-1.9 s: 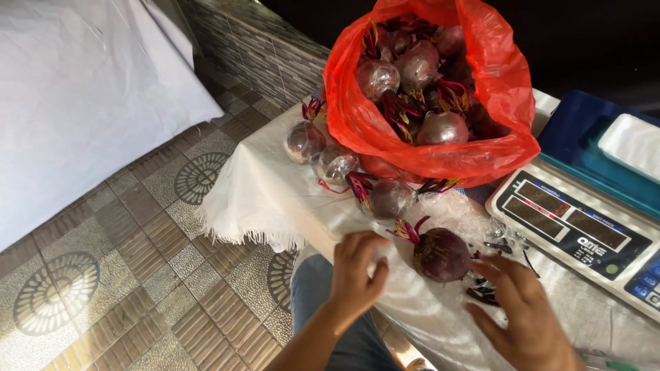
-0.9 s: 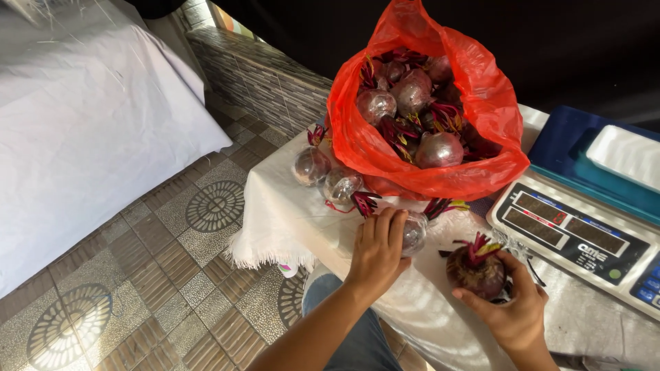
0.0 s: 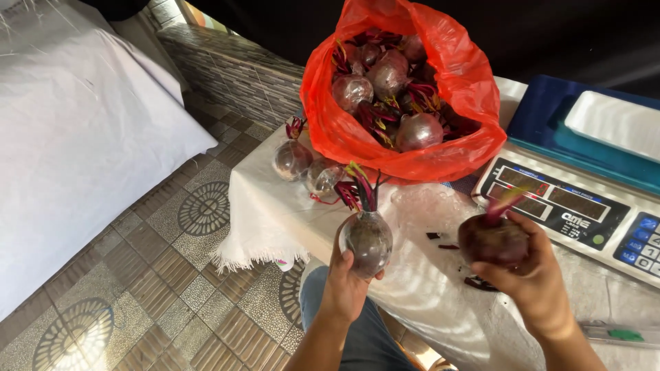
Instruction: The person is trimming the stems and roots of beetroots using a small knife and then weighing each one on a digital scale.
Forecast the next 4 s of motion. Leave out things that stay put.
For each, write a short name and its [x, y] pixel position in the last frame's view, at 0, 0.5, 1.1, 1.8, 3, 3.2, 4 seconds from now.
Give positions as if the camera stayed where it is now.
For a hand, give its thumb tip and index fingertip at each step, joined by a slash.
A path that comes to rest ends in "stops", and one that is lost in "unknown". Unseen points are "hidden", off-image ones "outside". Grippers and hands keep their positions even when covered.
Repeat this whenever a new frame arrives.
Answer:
bare dark red beetroot: [493, 242] [460, 223] [467, 225] stops
large plastic-wrapped beetroot: [366, 243] [385, 253] [524, 282] outside outside outside outside
left hand: [351, 252]/[359, 219] [396, 277]/[371, 229] [492, 322]/[486, 247] [511, 300]/[509, 300] [501, 299]/[501, 303] stops
right hand: [478, 270]/[508, 216] [445, 242]/[474, 194] [526, 322]/[548, 265] outside outside [646, 131]/outside outside

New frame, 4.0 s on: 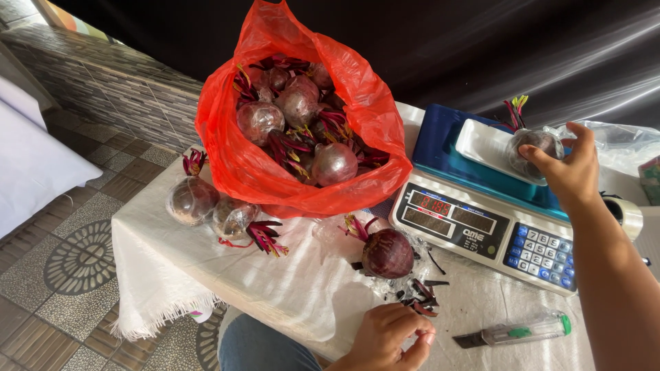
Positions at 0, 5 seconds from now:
right hand: [526, 148]/[569, 126] [319, 108]/[299, 80]

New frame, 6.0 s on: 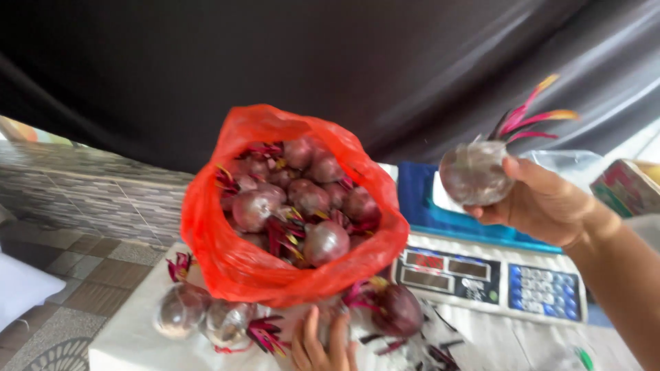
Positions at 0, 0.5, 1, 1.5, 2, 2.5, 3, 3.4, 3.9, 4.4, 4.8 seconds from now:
beetroot with long pink stems: [476, 173] [457, 186] [451, 188] [452, 188] [448, 189] outside outside [434, 370] outside outside outside
clear and green utility knife: [565, 362] [565, 362] [565, 362] [565, 362] [565, 362] [565, 362] outside outside outside outside outside
clear plastic wrap piece: [476, 173] [457, 186] [451, 188] [452, 188] [448, 189] outside outside [434, 370] outside outside outside
left hand: [354, 346]/[342, 312] [381, 343]/[350, 319] [374, 342]/[349, 320] [368, 343]/[344, 322] [365, 342]/[345, 321] outside outside/[429, 347] outside/[431, 350] outside/[412, 343] outside/[430, 358] outside/[448, 366]
right hand: [508, 161]/[458, 163] [447, 194]/[474, 179] [433, 201]/[471, 183] [434, 200]/[471, 177] [447, 209]/[462, 182] outside/[458, 352] outside outside outside outside outside

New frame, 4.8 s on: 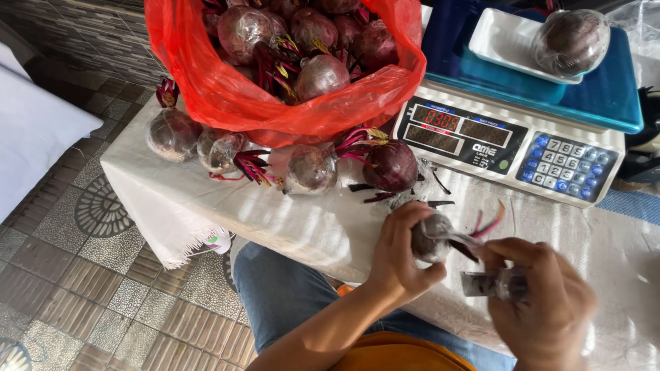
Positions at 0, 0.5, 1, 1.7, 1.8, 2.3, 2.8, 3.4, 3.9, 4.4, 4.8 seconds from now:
beetroot with long pink stems: [431, 237] [428, 252] [406, 231] [411, 233] [411, 233] [379, 223] [414, 235] [383, 256] [402, 253] [382, 252] [356, 244]
clear and green utility knife: [500, 284] [575, 204] [582, 209] [474, 261] [475, 269] [460, 325] [567, 318] [520, 324] [502, 294] [530, 272] [598, 232]
clear plastic wrap piece: [435, 237] [431, 256] [410, 233] [423, 242] [423, 243] [396, 280] [456, 276] [427, 268] [431, 264] [451, 266] [486, 213]
left hand: [439, 261]/[428, 214] [435, 291]/[427, 221] [408, 258]/[399, 205] [425, 268]/[398, 201] [423, 271]/[396, 203] [343, 239]/[407, 213] [376, 239]/[429, 224] [337, 228]/[414, 223] [349, 226]/[429, 240] [355, 234]/[429, 242] [348, 221]/[415, 215]
right hand: [482, 250]/[499, 250] [538, 196]/[562, 195] [546, 211]/[554, 193] [451, 268]/[445, 272] [449, 277]/[439, 280] [432, 322]/[433, 317] [527, 320]/[520, 318] [475, 318]/[484, 323] [457, 295]/[459, 299] [503, 259]/[501, 263] [551, 213]/[560, 219]

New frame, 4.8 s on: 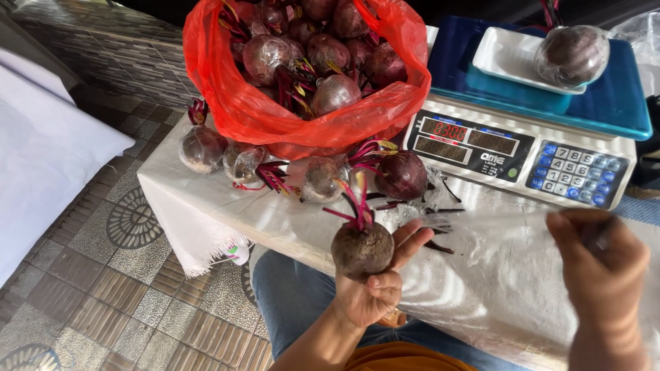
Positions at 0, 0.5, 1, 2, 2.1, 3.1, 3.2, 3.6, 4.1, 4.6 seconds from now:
beetroot with long pink stems: [362, 249] [408, 213] [437, 213] [438, 228] [437, 229] [431, 232] stops
clear and green utility knife: [598, 237] [563, 180] [555, 182] [491, 234] [487, 230] stops
clear plastic wrap piece: [490, 221] [517, 171] [513, 165] hidden hidden hidden hidden hidden hidden hidden
left hand: [355, 227]/[418, 222] [397, 230]/[395, 183] [407, 198]/[451, 187] [444, 253]/[420, 199] [449, 257]/[417, 200] [441, 254]/[415, 204] [440, 253]/[415, 204] [451, 252]/[413, 206] [451, 253]/[419, 207] [460, 254]/[416, 209]
right hand: [553, 220]/[562, 226] [533, 204]/[533, 165] [524, 182]/[539, 163] [484, 242]/[476, 235] [483, 240]/[466, 228] [472, 237]/[457, 220] [471, 237]/[457, 220] [465, 235]/[455, 218] [461, 236]/[457, 218] [458, 235]/[454, 217]

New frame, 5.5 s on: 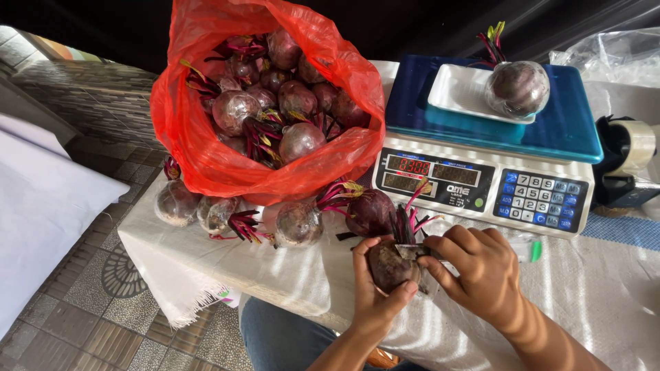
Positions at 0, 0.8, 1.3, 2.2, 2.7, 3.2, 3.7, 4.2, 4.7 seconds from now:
beetroot with long pink stems: [393, 266] [387, 263] [393, 264] [395, 269] [391, 261] [380, 262] [385, 264] stops
clear and green utility knife: [464, 250] [449, 259] [452, 259] [452, 259] [472, 254] [449, 261] [448, 271] [446, 261] [446, 263]
left hand: [411, 285]/[380, 243] [412, 287]/[372, 234] [401, 286]/[375, 232] [424, 288]/[378, 238] [415, 284]/[378, 235] [381, 276]/[364, 231] [400, 281]/[372, 238] [411, 288]/[366, 232] [412, 288]/[372, 238]
right hand: [419, 257]/[430, 244] [432, 267]/[421, 239] [433, 265]/[420, 243] [425, 263]/[420, 256] [425, 256]/[426, 240] [433, 264]/[415, 251] [431, 277]/[403, 249] [431, 266]/[410, 240] [429, 266]/[410, 249]

